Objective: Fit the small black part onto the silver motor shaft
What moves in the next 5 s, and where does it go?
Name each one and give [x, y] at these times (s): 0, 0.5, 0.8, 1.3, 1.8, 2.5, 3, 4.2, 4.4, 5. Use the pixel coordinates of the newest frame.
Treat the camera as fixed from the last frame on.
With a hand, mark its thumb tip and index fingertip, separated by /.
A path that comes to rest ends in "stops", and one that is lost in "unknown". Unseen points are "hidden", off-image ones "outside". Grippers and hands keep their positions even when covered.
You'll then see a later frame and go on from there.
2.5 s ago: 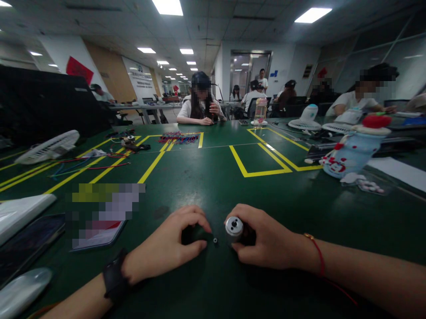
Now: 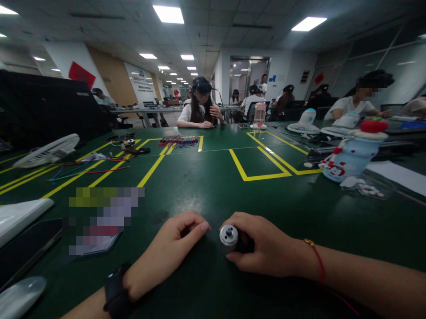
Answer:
small black ring part: [229, 233] [229, 233] [229, 233] [224, 220] [218, 247] [217, 248] [217, 248] [233, 231] stops
left hand: [208, 223]/[209, 235] [209, 226]/[212, 232] [214, 229]/[221, 232] [220, 224]/[226, 224] [214, 247]/[223, 243] [200, 227]/[210, 231] [214, 254]/[217, 247] [205, 215]/[206, 224] [202, 213]/[203, 223] [209, 224]/[213, 226]

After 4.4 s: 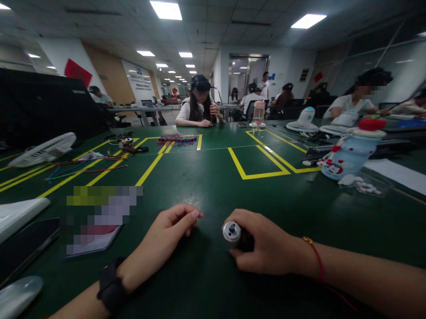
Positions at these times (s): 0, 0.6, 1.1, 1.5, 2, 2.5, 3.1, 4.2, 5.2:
small black ring part: [232, 229] [233, 229] [229, 226] [216, 230] [218, 246] [216, 248] [216, 248] [226, 231] [232, 230]
left hand: [200, 211]/[202, 221] [208, 222]/[212, 224] [225, 227]/[234, 227] [213, 230]/[219, 232] [216, 247]/[221, 248] [197, 218]/[206, 218] [201, 248]/[211, 239] [222, 233]/[233, 232] [201, 213]/[203, 221]

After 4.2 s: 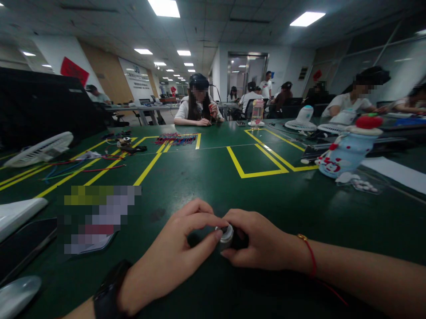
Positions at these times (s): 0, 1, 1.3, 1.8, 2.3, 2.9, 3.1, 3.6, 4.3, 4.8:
small black ring part: [224, 229] [230, 228] [230, 227] [228, 225] [214, 241] [213, 245] [213, 245] [213, 245] [217, 217] [224, 229]
left hand: [220, 231]/[231, 230] [199, 212]/[201, 219] [203, 215]/[202, 227] [223, 224]/[232, 228] [211, 239]/[217, 242] [199, 215]/[205, 220] [198, 219]/[207, 223] [196, 224]/[207, 227] [214, 221]/[220, 220] [217, 229]/[230, 228]

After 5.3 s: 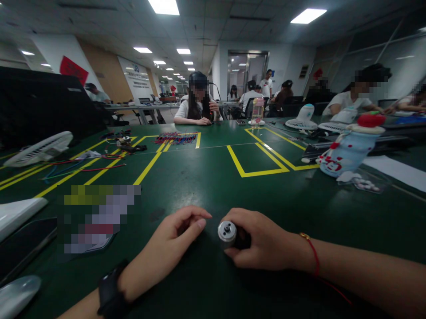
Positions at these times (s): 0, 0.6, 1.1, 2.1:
small black ring part: [227, 229] [230, 228] [230, 228] [216, 244]
left hand: [206, 220]/[211, 219] [202, 217]/[205, 221] [211, 222]/[215, 220] [217, 245]/[221, 243]

